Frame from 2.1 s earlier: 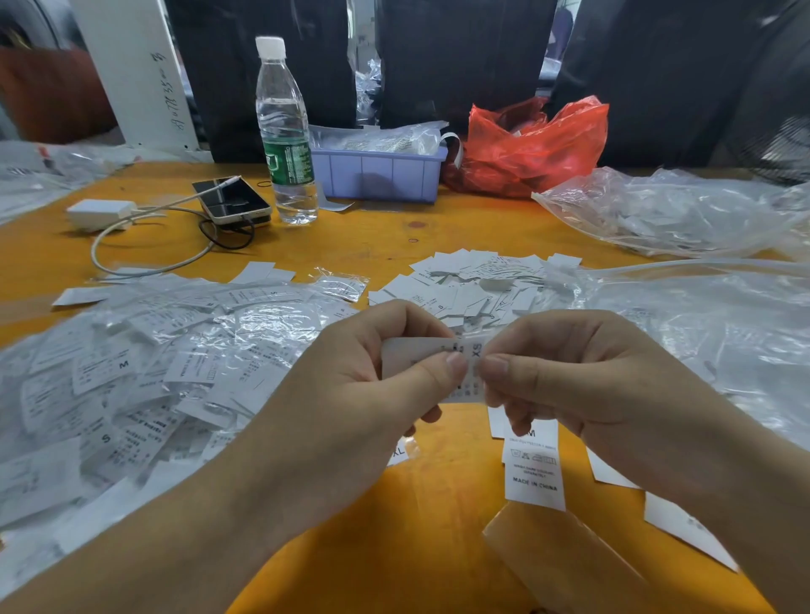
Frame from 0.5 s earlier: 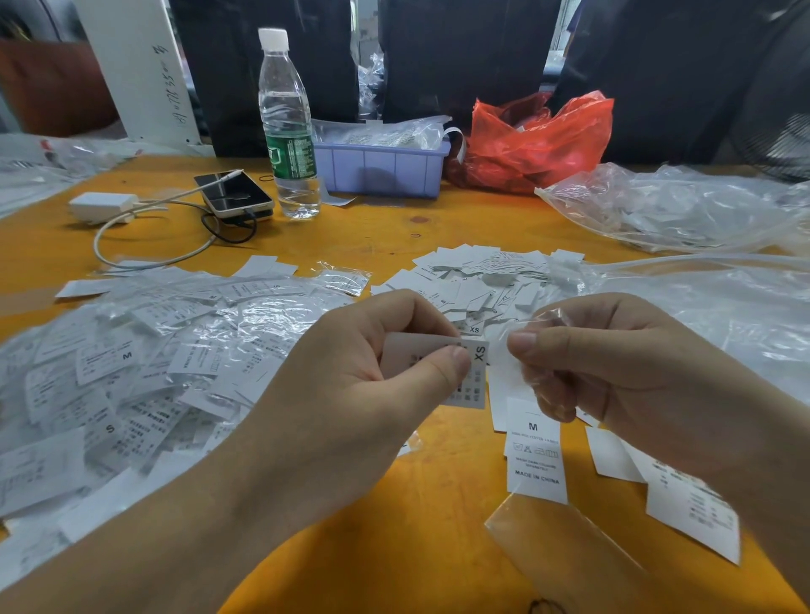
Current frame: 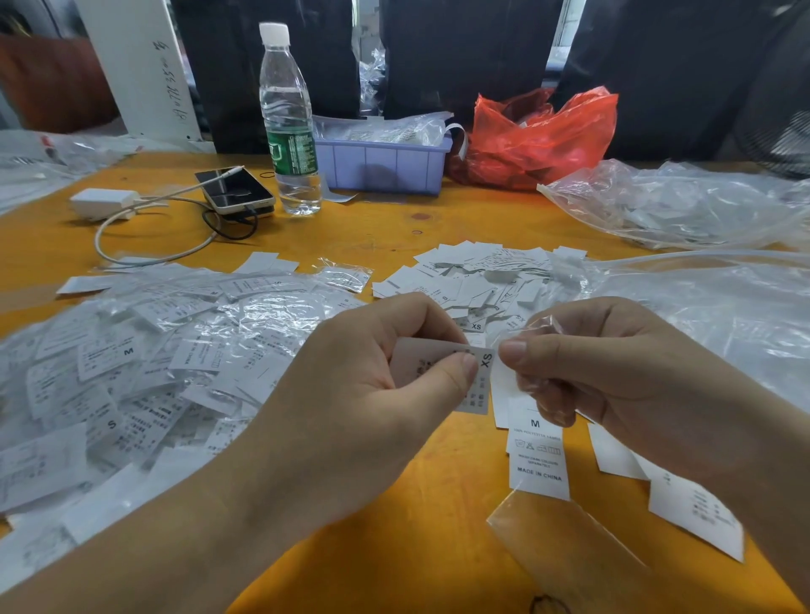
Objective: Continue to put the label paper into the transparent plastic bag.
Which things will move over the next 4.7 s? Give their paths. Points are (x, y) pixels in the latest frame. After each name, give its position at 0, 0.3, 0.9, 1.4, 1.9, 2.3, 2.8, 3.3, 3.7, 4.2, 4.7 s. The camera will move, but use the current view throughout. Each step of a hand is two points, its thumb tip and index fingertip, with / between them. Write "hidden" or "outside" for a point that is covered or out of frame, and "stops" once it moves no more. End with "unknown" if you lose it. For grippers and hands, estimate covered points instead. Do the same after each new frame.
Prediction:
white XS label: (440, 375) (437, 369) (445, 371) (441, 371) (424, 348) (424, 341) (423, 340) (417, 337) (425, 346) (433, 351) (443, 369)
small clear plastic bag: (542, 362) (531, 362) (529, 372) (529, 360) (522, 358) (521, 362) (520, 355) (519, 354) (520, 356) (511, 351) (519, 367)
left hand: (481, 362)/(476, 365) (478, 357)/(473, 361) (481, 363)/(478, 364) (480, 356)/(479, 356) (454, 333)/(458, 327) (460, 321)/(461, 310) (459, 320)/(454, 312) (456, 314)/(448, 314) (466, 325)/(458, 319) (468, 340)/(466, 333) (482, 362)/(483, 337)
right hand: (498, 367)/(522, 401) (498, 376)/(513, 406) (488, 412)/(492, 420) (497, 393)/(486, 390) (500, 410)/(477, 378) (498, 398)/(474, 378) (508, 394)/(478, 375) (511, 390)/(478, 367) (506, 391)/(477, 372) (510, 384)/(485, 372) (509, 379)/(485, 383)

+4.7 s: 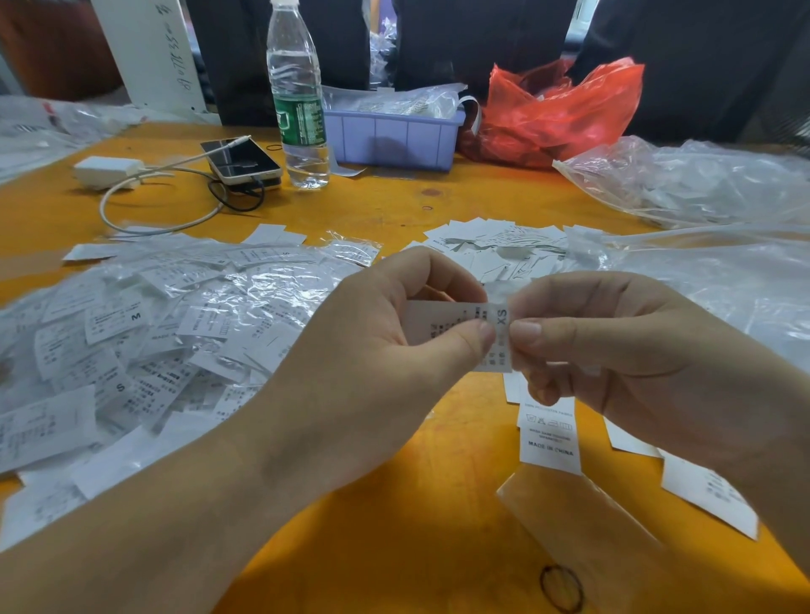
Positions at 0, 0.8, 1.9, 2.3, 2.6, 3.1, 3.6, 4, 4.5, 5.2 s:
white XS label: (458, 337) (461, 329) (499, 331) (503, 337) (493, 327) (498, 340) (498, 375) (478, 347) (482, 355) (476, 361)
small clear plastic bag: (538, 335) (535, 333) (519, 333) (520, 341) (511, 331) (514, 347) (518, 393) (498, 380) (501, 386) (477, 361)
left hand: (499, 330)/(500, 305) (513, 330)/(499, 302) (478, 298)/(479, 316) (484, 307)/(489, 319) (468, 296)/(477, 311) (470, 303)/(479, 324) (489, 325)/(504, 347) (474, 296)/(476, 289) (475, 301)/(486, 300) (472, 315)/(470, 317)
right hand: (527, 347)/(501, 352) (510, 358)/(501, 370) (515, 336)/(513, 355) (515, 352)/(499, 357) (525, 366)/(494, 347) (518, 359)/(511, 329) (504, 375)/(489, 374) (477, 390)/(486, 370) (519, 361)/(501, 345) (507, 333)/(500, 324)

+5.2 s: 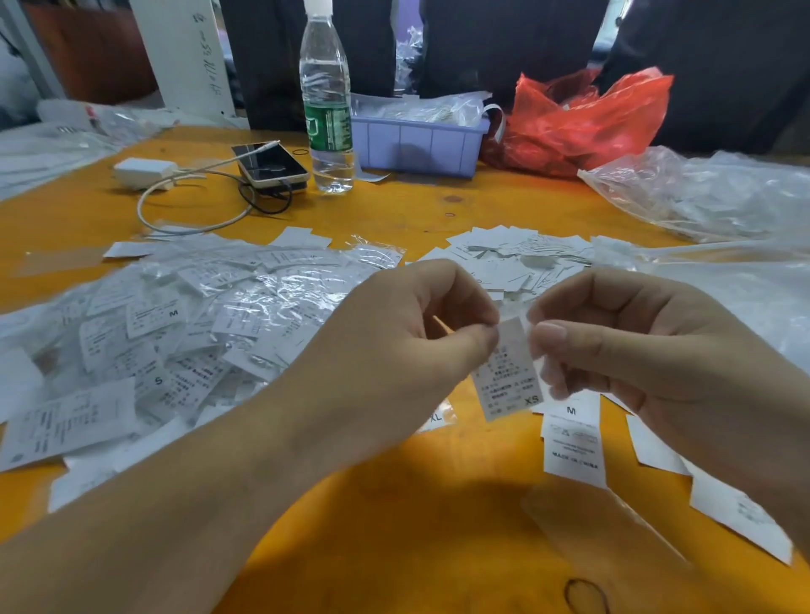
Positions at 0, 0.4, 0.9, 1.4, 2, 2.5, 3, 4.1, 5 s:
white XS label: (504, 370) (332, 473) stops
small clear plastic bag: (505, 370) (337, 477) stops
small clear plastic bag: (605, 534) (605, 534) (605, 534) (558, 438) (525, 334) (522, 346) (520, 365) (502, 370) (490, 350)
white M label: (573, 438) (573, 438) (573, 438) (573, 438) (573, 438) (573, 438) (573, 438) (569, 352) (592, 292)
left hand: (502, 324)/(499, 325) (392, 308)/(399, 318) (479, 347)/(475, 323) (538, 428)/(529, 406) (504, 329)/(508, 292) (544, 385)/(524, 298) (528, 374)/(528, 359) (510, 363)/(503, 371) (492, 327)/(495, 353)
right hand: (539, 343)/(530, 333) (519, 367)/(525, 362) (567, 531)/(514, 417) (513, 429)/(513, 414) (522, 418)/(493, 308) (537, 375)/(518, 336) (539, 368)/(524, 354) (557, 374)/(552, 364) (602, 293)/(570, 285)

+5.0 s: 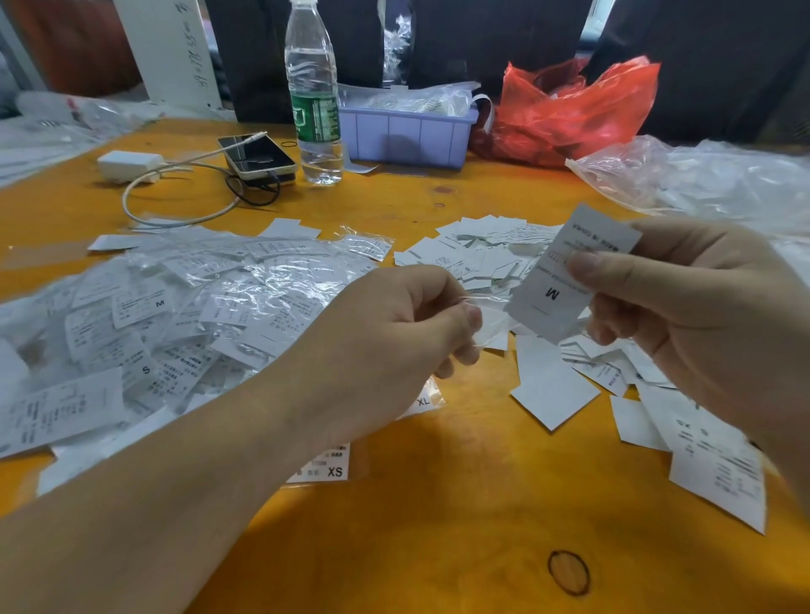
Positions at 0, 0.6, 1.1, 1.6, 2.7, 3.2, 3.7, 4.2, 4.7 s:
small clear plastic bag: (475, 332) (488, 348) (497, 351) (497, 349) (477, 359) (469, 361) (475, 360) (473, 369) (396, 343)
white M label: (572, 272) (578, 268) (586, 263) (585, 270) (548, 288) (517, 304) (502, 333) (478, 367) (401, 338)
left hand: (477, 310)/(480, 336) (486, 336)/(492, 359) (493, 350)/(503, 370) (471, 346)/(501, 377) (499, 338)/(488, 372) (494, 334)/(498, 361) (494, 337)/(492, 361) (494, 335)/(489, 362) (426, 307)/(423, 312)
right hand: (581, 272)/(551, 267) (586, 261)/(563, 264) (601, 246)/(570, 253) (592, 246)/(563, 253) (560, 287)/(533, 282) (556, 279)/(528, 284) (546, 285)/(536, 295) (529, 313)/(505, 313) (538, 302)/(524, 293)

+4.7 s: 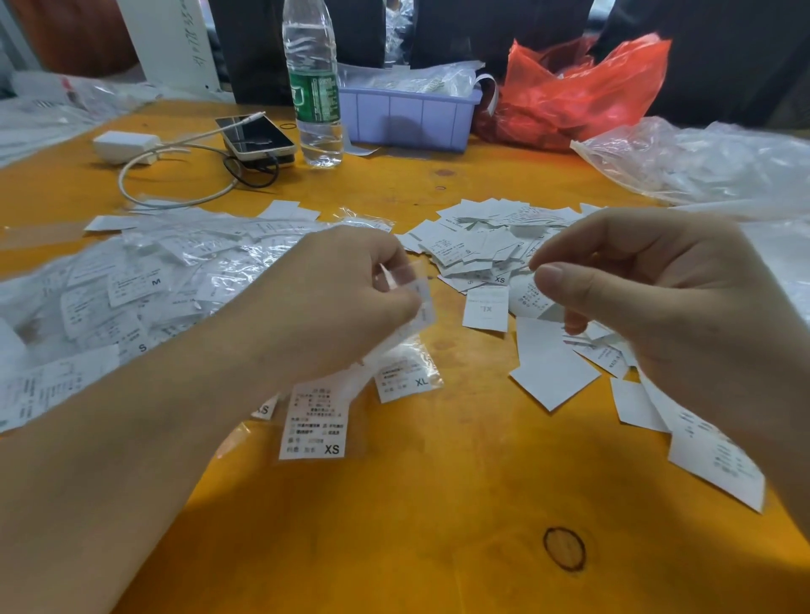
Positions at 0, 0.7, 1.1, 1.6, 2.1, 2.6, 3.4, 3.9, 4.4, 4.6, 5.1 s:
white XL label: (486, 309) (486, 309) (495, 307) (499, 346) (500, 335) (486, 372) (490, 373) (498, 375) (501, 378) (512, 383) (509, 386)
large clear plastic bag of small bags: (775, 276) (775, 276) (775, 276) (775, 276) (775, 276) outside outside outside outside outside outside
left hand: (425, 286)/(422, 292) (490, 356)/(484, 327) (528, 385)/(525, 310) (511, 363)/(526, 341) (511, 315)/(531, 305) (499, 335)/(531, 345) (501, 335)/(534, 345) (504, 333)/(538, 347) (513, 326)/(540, 336) (514, 344)/(548, 341) (519, 344)/(543, 342)
right hand: (540, 278)/(526, 269) (510, 323)/(492, 309) (563, 289)/(545, 278) (526, 354)/(571, 365) (522, 356)/(597, 378) (541, 372)/(632, 384) (555, 360)/(649, 372) (593, 288)/(657, 340) (686, 302)/(652, 296) (674, 325)/(624, 312) (725, 278)/(671, 246)

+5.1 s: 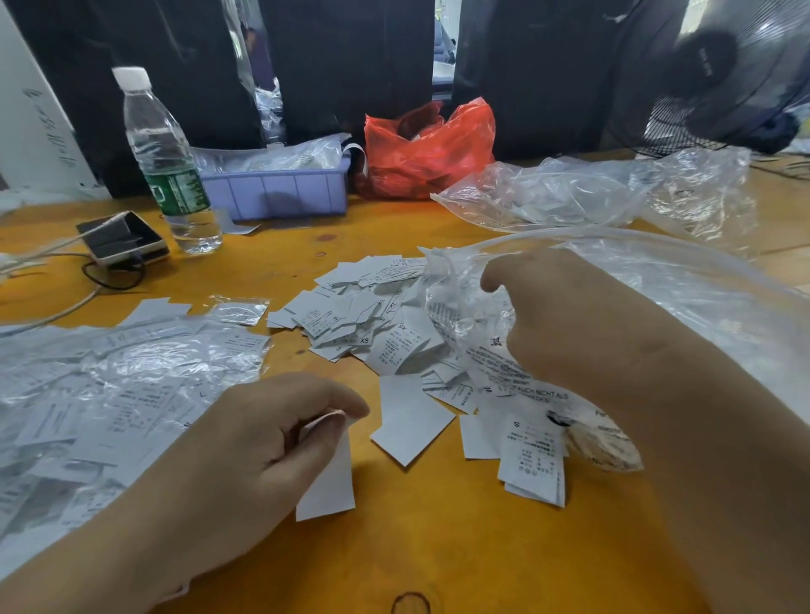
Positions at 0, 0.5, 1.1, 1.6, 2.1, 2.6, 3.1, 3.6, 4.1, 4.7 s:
white XL label: (325, 468) (322, 469) (329, 474) (329, 464) (287, 431) (285, 396) (274, 400) (286, 393) stops
small clear plastic bag: hidden hidden hidden (388, 416) (385, 412) (383, 403) (382, 382) (374, 344) (367, 401) (380, 420)
large clear plastic bag of small bags: (623, 322) (618, 324) (575, 316) stops
left hand: (344, 419)/(379, 406) (340, 422)/(376, 421) (352, 416)/(383, 420) (340, 435)/(371, 410) (308, 397)/(331, 385) (289, 374)/(318, 330) (277, 373)/(298, 310) (287, 371)/(297, 311) (279, 372)/(291, 321) (286, 371)/(298, 323)
right hand: (526, 310)/(488, 287) (523, 315)/(482, 296) (444, 327)/(406, 273) (368, 386)/(357, 343) (378, 365)/(356, 352) (372, 373)/(358, 357) (374, 345)/(370, 322) (386, 313)/(385, 295) (360, 378)/(355, 350) (351, 374)/(343, 362)

